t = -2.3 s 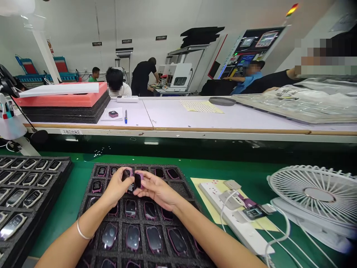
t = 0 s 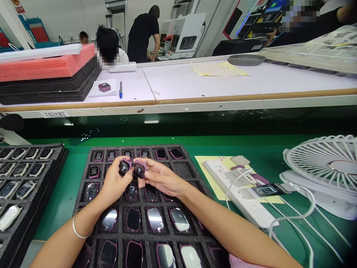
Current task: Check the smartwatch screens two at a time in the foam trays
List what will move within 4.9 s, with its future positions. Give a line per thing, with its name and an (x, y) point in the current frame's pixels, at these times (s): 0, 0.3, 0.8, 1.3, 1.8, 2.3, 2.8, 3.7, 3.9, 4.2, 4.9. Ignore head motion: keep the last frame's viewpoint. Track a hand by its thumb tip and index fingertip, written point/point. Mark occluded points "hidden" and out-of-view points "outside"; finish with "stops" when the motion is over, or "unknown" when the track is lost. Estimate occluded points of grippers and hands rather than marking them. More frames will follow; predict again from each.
purple smartwatch: (124, 167) (124, 167) (124, 166) (124, 166) (124, 167) (124, 163) (130, 164) (131, 167) (131, 166) (132, 166) (133, 169)
purple smartwatch: (139, 170) (139, 170) (139, 171) (139, 170) (139, 170) (140, 163) (144, 163) (145, 164) stops
left hand: (131, 170)/(129, 159) (132, 170)/(130, 159) (133, 169)/(130, 158) (133, 169)/(130, 159) (133, 168)/(130, 158) (133, 164)/(128, 155) (130, 162)/(129, 155) (133, 169)/(131, 159) (134, 168)/(130, 159) (135, 170)/(131, 159) (133, 167)/(132, 161)
right hand: (145, 173)/(134, 161) (145, 173)/(133, 161) (145, 174)/(134, 161) (145, 174)/(134, 161) (146, 174)/(135, 161) (144, 165)/(135, 155) (145, 165)/(139, 155) (143, 168)/(140, 158) (144, 169)/(140, 157) (144, 170)/(140, 157) (144, 166)/(141, 159)

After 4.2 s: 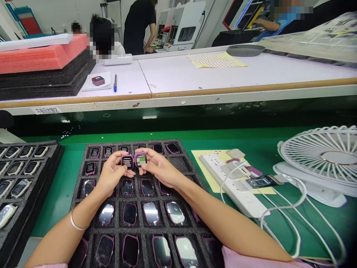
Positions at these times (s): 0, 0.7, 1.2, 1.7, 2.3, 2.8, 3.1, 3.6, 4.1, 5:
purple smartwatch: (127, 162) (129, 165) (128, 164) (127, 164) (150, 255) (120, 190) (122, 161) stops

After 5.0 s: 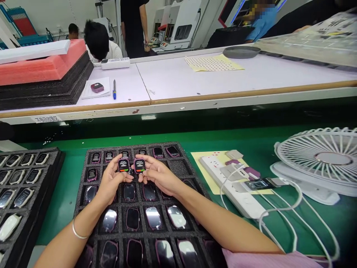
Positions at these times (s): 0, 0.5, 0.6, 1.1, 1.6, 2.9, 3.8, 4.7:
purple smartwatch: (124, 165) (126, 166) (126, 167) (126, 167) (128, 168) (127, 169) (111, 66) outside
purple smartwatch: (139, 165) (139, 166) (139, 167) (139, 166) (140, 166) (140, 168) (141, 62) outside
left hand: (129, 172)/(122, 155) (131, 174)/(125, 156) (131, 174)/(125, 156) (132, 174)/(126, 158) (130, 173)/(128, 158) (127, 169)/(127, 157) (115, 79)/(107, 35) outside
right hand: (141, 173)/(135, 156) (140, 174)/(135, 157) (141, 173)/(135, 157) (141, 174)/(134, 157) (140, 173)/(136, 159) (139, 160)/(134, 161) (148, 38)/(132, 37) (162, 3)/outside

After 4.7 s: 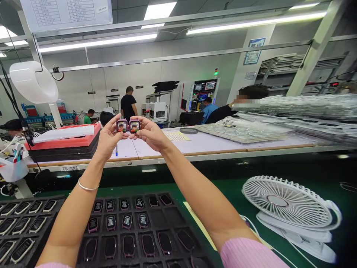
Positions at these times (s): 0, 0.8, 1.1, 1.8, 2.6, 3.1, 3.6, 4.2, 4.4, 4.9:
purple smartwatch: (122, 126) (125, 157) (127, 189) (131, 197) (128, 199) (129, 202) (157, 214) stops
purple smartwatch: (134, 126) (136, 158) (137, 188) (140, 195) (140, 197) (141, 198) (168, 199) (166, 205) stops
purple smartwatch: (90, 248) (90, 248) (90, 248) (90, 248) (90, 248) (90, 248) (90, 248) (90, 248) (90, 248) (89, 237)
left hand: (126, 133)/(120, 114) (130, 163)/(126, 148) (132, 193)/(128, 179) (132, 198)/(131, 190) (130, 203)/(128, 193) (132, 201)/(130, 195) (160, 223)/(158, 209) (117, 208)/(114, 208) (93, 238)/(86, 245) (93, 236)/(89, 239)
right hand: (137, 135)/(131, 120) (138, 166)/(133, 151) (138, 195)/(134, 182) (138, 199)/(136, 193) (141, 197)/(137, 194) (138, 202)/(137, 197) (169, 212)/(162, 194) (166, 226)/(157, 217) (131, 251)/(127, 244) (112, 263)/(113, 252)

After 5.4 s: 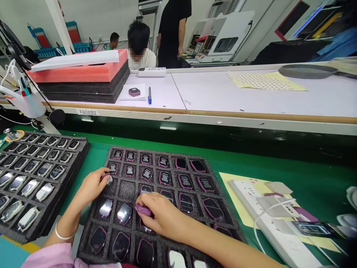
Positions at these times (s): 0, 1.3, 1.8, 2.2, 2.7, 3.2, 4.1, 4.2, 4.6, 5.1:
purple smartwatch: (108, 179) (145, 150) (146, 160) (144, 167) (144, 168) stops
purple smartwatch: (143, 210) (161, 152) (164, 165) (159, 172) (159, 173) (159, 174) stops
left hand: (109, 174)/(110, 171) (147, 154)/(146, 146) (151, 164)/(150, 153) (150, 170)/(148, 160) (150, 171)/(148, 162) (150, 171)/(149, 162) stops
right hand: (143, 213)/(142, 212) (164, 155)/(157, 147) (169, 169)/(160, 157) (164, 177)/(154, 164) (164, 177)/(155, 165) (164, 178)/(153, 165) stops

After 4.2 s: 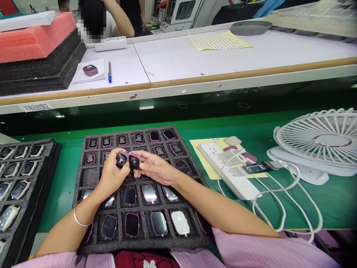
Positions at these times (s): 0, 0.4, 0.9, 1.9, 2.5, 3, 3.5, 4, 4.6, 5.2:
purple smartwatch: (121, 159) (121, 159) (120, 159) (121, 159) (122, 153) (126, 155) (127, 156) (128, 157) (128, 156) (130, 159)
purple smartwatch: (134, 162) (135, 162) (134, 162) (135, 161) (138, 154) (140, 154) (141, 155) stops
left hand: (127, 162)/(125, 152) (127, 161)/(125, 151) (127, 161)/(125, 152) (128, 161)/(125, 152) (129, 156)/(124, 146) (126, 153)/(125, 143) (129, 159)/(126, 148) (131, 160)/(127, 151) (132, 162)/(127, 149) (130, 160)/(130, 151)
right hand: (140, 166)/(129, 154) (140, 166)/(129, 154) (140, 165)/(130, 154) (140, 165)/(130, 154) (141, 153)/(133, 146) (141, 157)/(136, 145) (140, 159)/(136, 149) (139, 161)/(136, 150) (139, 165)/(137, 149) (139, 158)/(137, 151)

